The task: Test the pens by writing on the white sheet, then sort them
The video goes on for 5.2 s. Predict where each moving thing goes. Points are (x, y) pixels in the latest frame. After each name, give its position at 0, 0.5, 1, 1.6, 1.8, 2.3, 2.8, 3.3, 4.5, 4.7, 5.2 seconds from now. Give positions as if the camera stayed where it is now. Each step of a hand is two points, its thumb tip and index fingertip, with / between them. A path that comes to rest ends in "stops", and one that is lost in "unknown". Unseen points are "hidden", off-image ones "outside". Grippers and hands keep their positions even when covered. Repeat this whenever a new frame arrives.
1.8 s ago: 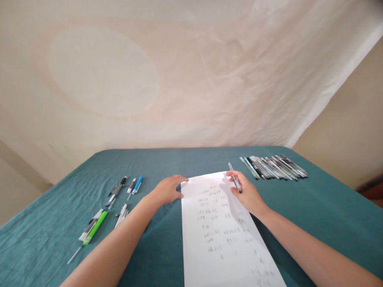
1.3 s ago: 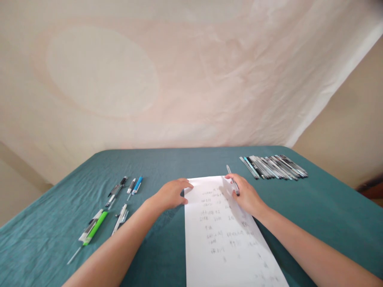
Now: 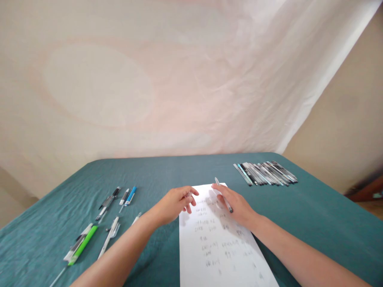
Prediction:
clear pen with black end: (224, 195) (217, 202) (192, 207) (221, 183) (222, 184) (224, 183) (228, 182) (233, 186) (231, 184) (236, 181) (226, 187)
left hand: (193, 198)/(198, 197) (199, 245)/(207, 237) (201, 248)/(212, 243) (197, 251)/(210, 239) (197, 252)/(210, 239) (196, 253)/(211, 240) (197, 251)/(209, 244) (197, 251)/(209, 244) (197, 248)/(210, 246) stops
right hand: (221, 199)/(213, 189) (213, 212)/(210, 191) (190, 218)/(183, 196) (215, 189)/(216, 176) (220, 189)/(216, 180) (220, 189)/(219, 181) (225, 184)/(223, 180) (231, 187)/(229, 185) (228, 185)/(226, 182) (226, 178)/(219, 176) (214, 188)/(213, 190)

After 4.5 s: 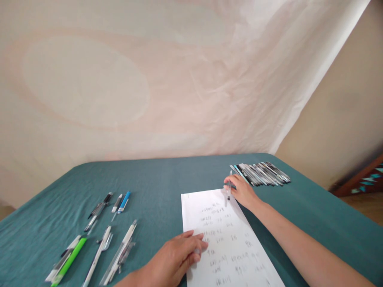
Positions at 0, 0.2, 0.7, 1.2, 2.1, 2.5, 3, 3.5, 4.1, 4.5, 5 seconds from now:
clear pen with black end: (230, 186) (236, 184) (226, 190) (227, 191) (230, 189) (224, 194) (224, 191) (225, 191) stops
right hand: (227, 187)/(225, 184) (226, 180)/(218, 178) (214, 191)/(212, 193) (214, 194)/(213, 193) (220, 192)/(218, 191) (213, 198)/(212, 197) (213, 194)/(213, 198) (212, 195)/(212, 198) (212, 195)/(212, 198) (215, 194)/(214, 193) (213, 198)/(211, 196)

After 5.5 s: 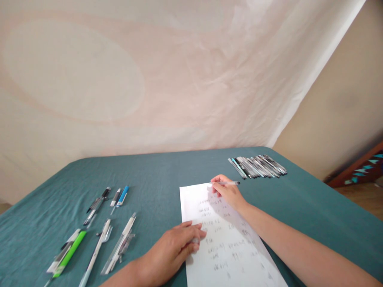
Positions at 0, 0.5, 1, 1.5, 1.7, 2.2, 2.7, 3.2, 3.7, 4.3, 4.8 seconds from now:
clear pen with black end: (224, 183) (222, 186) (232, 177) (222, 186) (219, 185) (221, 184) (221, 181) (229, 179) (228, 182) (223, 185) (223, 183)
right hand: (214, 184)/(213, 184) (212, 188)/(208, 186) (225, 172)/(219, 168) (217, 183)/(211, 179) (217, 186)/(213, 180) (218, 185)/(216, 180) (217, 180)/(215, 174) (220, 174)/(213, 175) (216, 180)/(214, 181) (211, 190)/(209, 189) (213, 188)/(212, 188)

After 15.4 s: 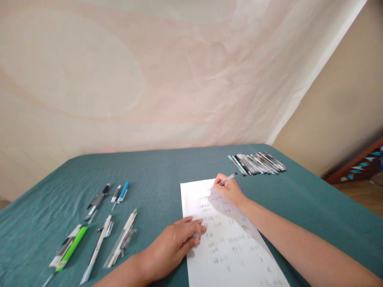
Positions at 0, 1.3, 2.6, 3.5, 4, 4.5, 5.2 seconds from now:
clear pen with black end: (226, 179) (219, 179) (200, 197) (193, 208) (192, 217) (191, 219) (196, 187)
left hand: (199, 240)/(206, 244) (187, 212)/(191, 214) (186, 209)/(186, 215) (187, 217)/(190, 214) (189, 227)/(198, 215) (189, 228)/(198, 217) (176, 206)/(172, 189)
right hand: (217, 187)/(217, 188) (216, 181)/(214, 181) (208, 196)/(206, 195) (205, 206)/(203, 210) (202, 216)/(199, 222) (201, 218)/(198, 224) (216, 188)/(216, 193)

